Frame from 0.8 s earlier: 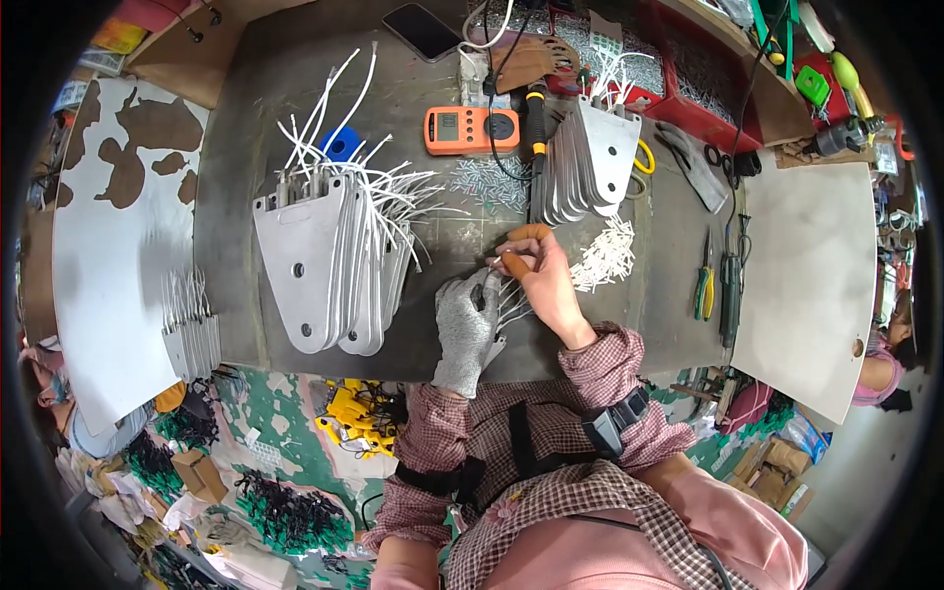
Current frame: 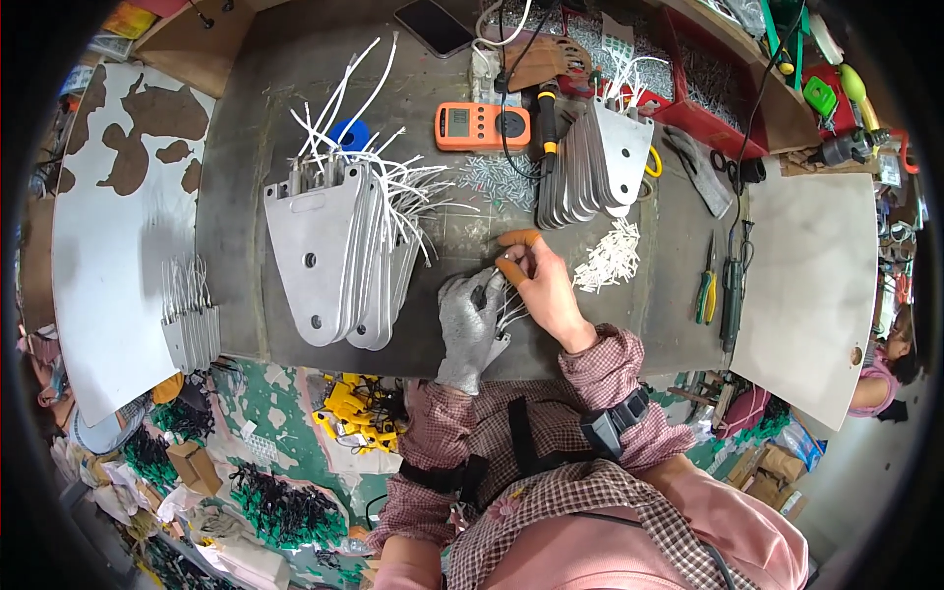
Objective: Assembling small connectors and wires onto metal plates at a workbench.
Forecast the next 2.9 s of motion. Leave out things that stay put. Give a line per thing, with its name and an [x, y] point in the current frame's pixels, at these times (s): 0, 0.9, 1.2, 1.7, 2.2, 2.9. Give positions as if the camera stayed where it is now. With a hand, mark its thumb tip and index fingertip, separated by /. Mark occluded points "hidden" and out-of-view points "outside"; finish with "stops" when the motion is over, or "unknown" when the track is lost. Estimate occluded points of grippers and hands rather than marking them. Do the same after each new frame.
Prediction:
bundle of small metal plates with white wires: [499, 307] [488, 319] [497, 312] [484, 314] [501, 298] [482, 316]
left hand: [495, 280]/[491, 274] [492, 318]/[456, 288] [494, 308]/[481, 284] [495, 305]/[483, 293] [498, 291]/[487, 291] [485, 309]/[469, 299]
right hand: [501, 264]/[506, 239] [491, 291]/[487, 270] [497, 281]/[493, 260] [494, 291]/[493, 282] [513, 251]/[510, 244] [487, 295]/[484, 291]

